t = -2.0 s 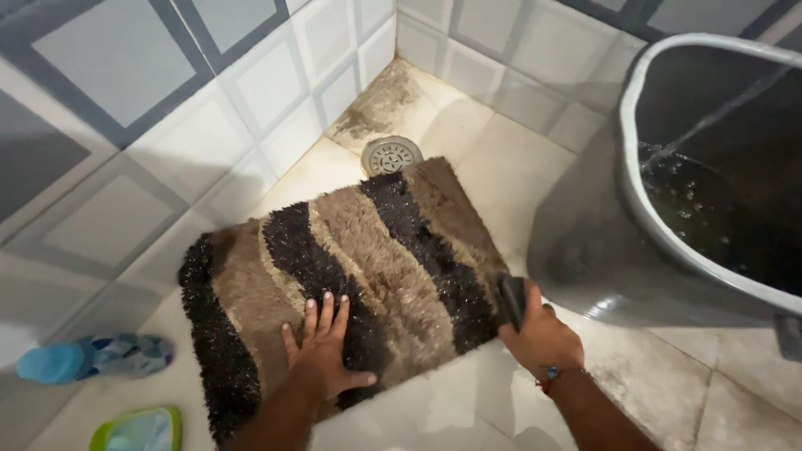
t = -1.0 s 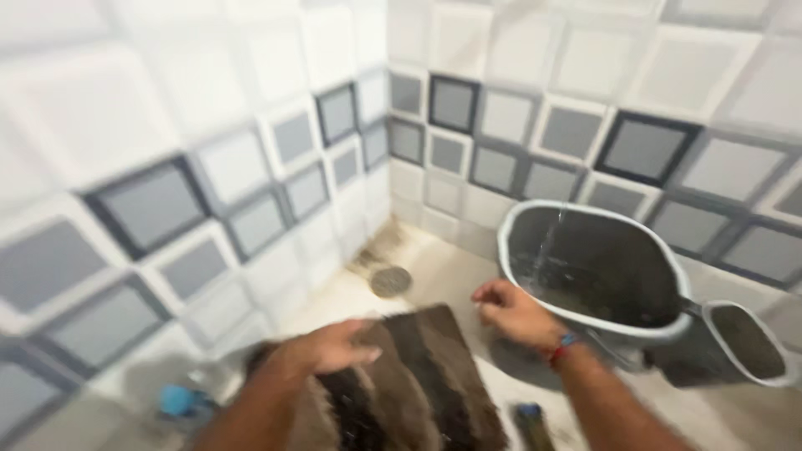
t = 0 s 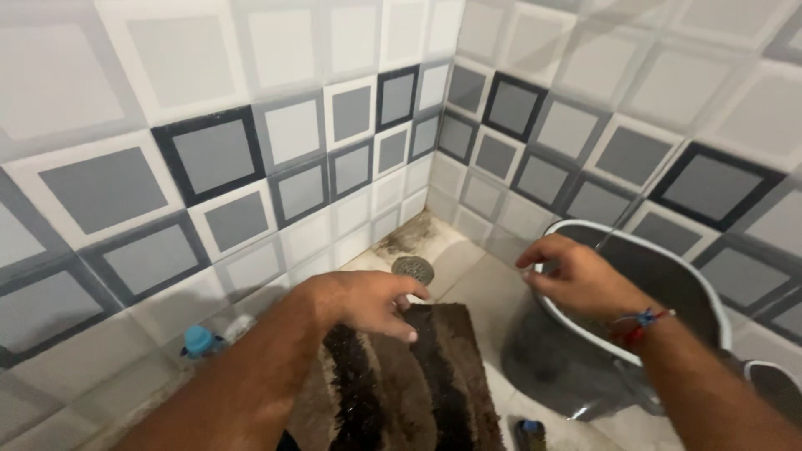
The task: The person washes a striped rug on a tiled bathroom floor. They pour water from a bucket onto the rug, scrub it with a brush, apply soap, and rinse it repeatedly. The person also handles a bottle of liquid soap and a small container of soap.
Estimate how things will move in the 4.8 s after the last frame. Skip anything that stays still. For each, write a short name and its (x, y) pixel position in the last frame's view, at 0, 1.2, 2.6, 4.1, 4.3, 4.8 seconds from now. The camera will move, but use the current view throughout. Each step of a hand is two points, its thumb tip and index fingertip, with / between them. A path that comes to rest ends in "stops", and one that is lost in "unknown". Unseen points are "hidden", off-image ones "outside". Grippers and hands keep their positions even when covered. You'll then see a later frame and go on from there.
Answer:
grey plastic mug: (771, 398) (721, 411) (503, 287) (590, 336) (579, 340) (592, 289)
left hand: (412, 338)/(428, 294) (466, 360)/(489, 313) (460, 271)/(468, 267) (502, 318)/(502, 300) (484, 317)/(487, 302) (463, 325)/(466, 308)
right hand: (528, 277)/(523, 266) (760, 366)/(799, 369) (532, 260)/(550, 235) (589, 337)/(609, 333) (579, 346)/(593, 341) (643, 274)/(637, 285)

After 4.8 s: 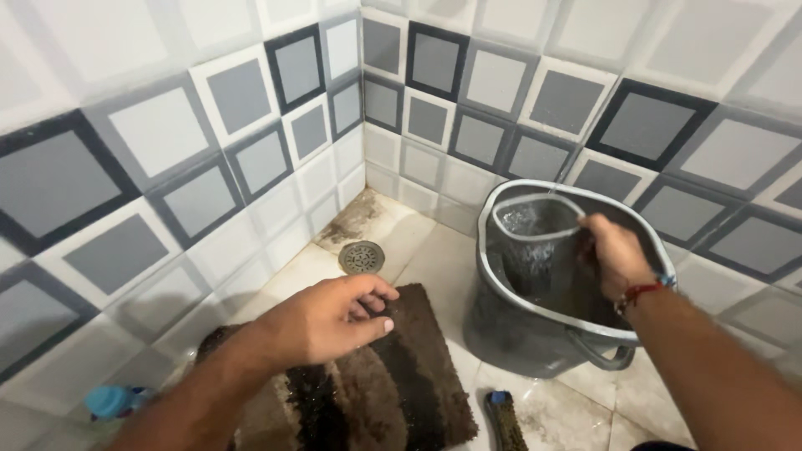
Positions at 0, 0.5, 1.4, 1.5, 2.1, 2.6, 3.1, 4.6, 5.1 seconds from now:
scrub brush: (505, 422) (505, 422) (505, 422) (505, 422) (505, 422) (505, 422) (505, 422) (454, 399) (255, 429)
grey plastic mug: (536, 242) (487, 258) (439, 305) (442, 295) (431, 275) (542, 308) (540, 371) (535, 377) (535, 377)
left hand: (387, 327)/(393, 302) (354, 346)/(363, 310) (303, 369)/(314, 323) (305, 370)/(315, 324) (323, 366)/(336, 317) (372, 363)/(387, 319) (393, 365)/(406, 326) (205, 419)/(230, 354) outside
right hand: (583, 221)/(579, 233) (504, 208)/(521, 217) (406, 282)/(444, 263) (410, 276)/(449, 259) (429, 315)/(443, 288) (571, 260)/(563, 256) (569, 333)/(541, 317) (441, 423)/(475, 402) outside/(283, 419)

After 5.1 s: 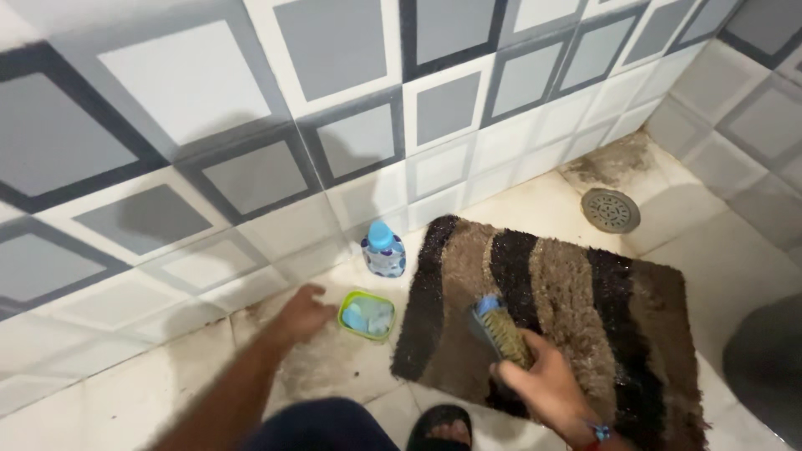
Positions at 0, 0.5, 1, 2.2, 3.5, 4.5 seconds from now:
scrub brush: (501, 336) (508, 344) (716, 326) outside outside hidden
green soap dish: (366, 314) (375, 323) (449, 278) (704, 203) (768, 147) (736, 187)
left hand: (336, 305)/(325, 291) (352, 316)/(345, 324) (421, 268)/(409, 261) (741, 236)/(686, 169) (784, 159)/(788, 84) (770, 195)/(715, 152)
right hand: (494, 365)/(508, 334) (512, 379)/(525, 352) (692, 356)/(670, 308) outside outside outside

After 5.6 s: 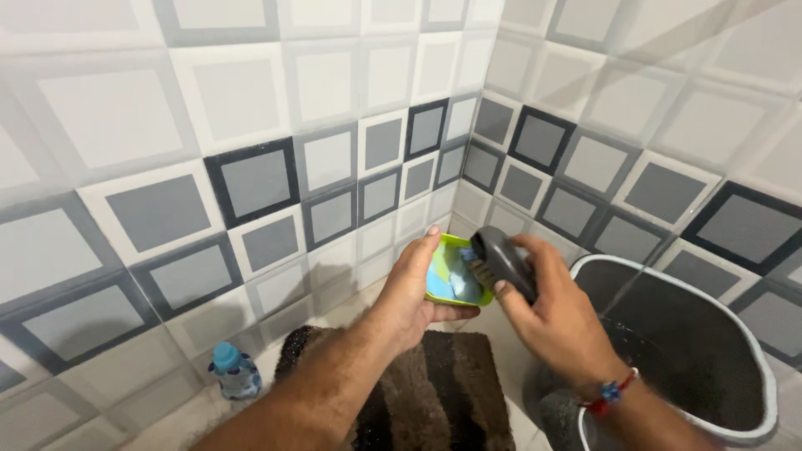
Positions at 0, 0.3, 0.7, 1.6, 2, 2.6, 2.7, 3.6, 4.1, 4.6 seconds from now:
scrub brush: (504, 264) (465, 280) (476, 303) (469, 275) (465, 276) (507, 269) (499, 279) (521, 284) (477, 284) (477, 291)
green soap dish: (456, 271) (462, 264) (451, 273) (463, 273) (466, 264) (443, 256) (447, 257) (464, 271) (442, 275) (459, 279)
left hand: (430, 229)/(450, 243) (430, 229)/(446, 237) (423, 233)/(441, 244) (423, 234)/(450, 244) (422, 227)/(468, 246) (420, 228)/(429, 230) (424, 228)/(431, 229) (444, 236)/(446, 240) (447, 246)/(445, 249) (447, 243)/(450, 251)
right hand: (500, 284)/(515, 239) (465, 318)/(467, 262) (485, 292)/(480, 273) (466, 306)/(474, 260) (465, 305)/(472, 260) (495, 298)/(511, 251) (490, 304)/(500, 256) (517, 288)/(526, 255) (471, 303)/(487, 275) (472, 320)/(492, 284)

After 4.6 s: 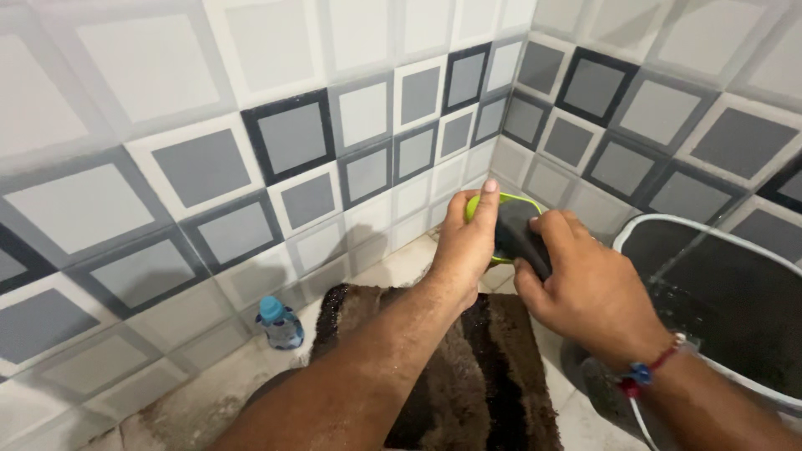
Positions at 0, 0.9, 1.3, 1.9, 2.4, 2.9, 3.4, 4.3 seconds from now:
scrub brush: (524, 238) (535, 260) (566, 242) (566, 244) (540, 265) (589, 245) (578, 229) (559, 235)
green soap dish: (501, 227) (510, 220) (509, 230) (512, 233) (513, 234) (513, 241) (481, 219) (449, 212)
left hand: (492, 186)/(492, 197) (483, 176)/(490, 188) (475, 182)/(484, 202) (484, 198)/(482, 203) (502, 198)/(502, 204) (481, 195)/(484, 207) (440, 181)/(447, 195) (406, 186)/(415, 195)
right hand: (517, 268)/(541, 231) (538, 257)/(532, 240) (571, 244)/(573, 221) (571, 247)/(573, 220) (545, 267)/(540, 251) (610, 229)/(591, 234) (608, 210)/(558, 221) (580, 220)/(547, 234)

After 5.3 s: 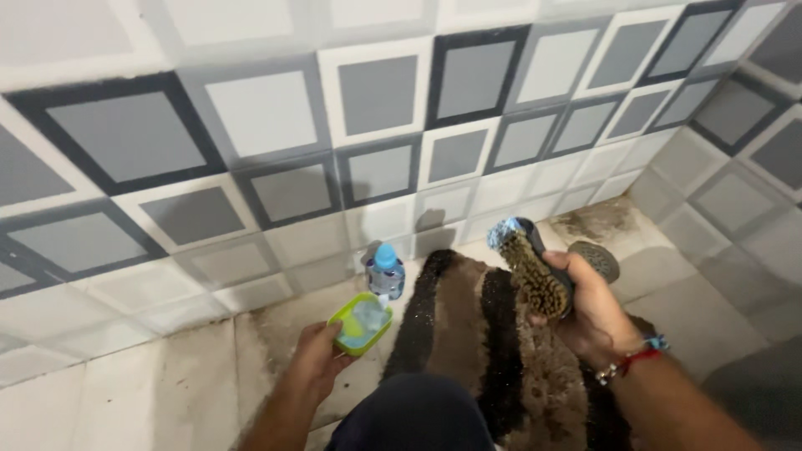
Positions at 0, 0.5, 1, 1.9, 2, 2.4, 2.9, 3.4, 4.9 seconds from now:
scrub brush: (533, 268) (567, 326) (632, 336) (513, 385) (518, 361) (497, 378) (505, 370) (526, 392) (536, 449)
green soap dish: (360, 323) (341, 334) stops
left hand: (338, 320)/(350, 321) (325, 332)/(324, 336) (492, 201)/(486, 178) (470, 414)/(454, 326) stops
right hand: (557, 257)/(529, 263) (586, 315)/(562, 319) (663, 337)/(640, 321) (516, 399)/(515, 369) (525, 381)/(522, 356) (506, 397)/(501, 363) (513, 382)/(514, 354) (530, 401)/(538, 381) outside/(561, 442)

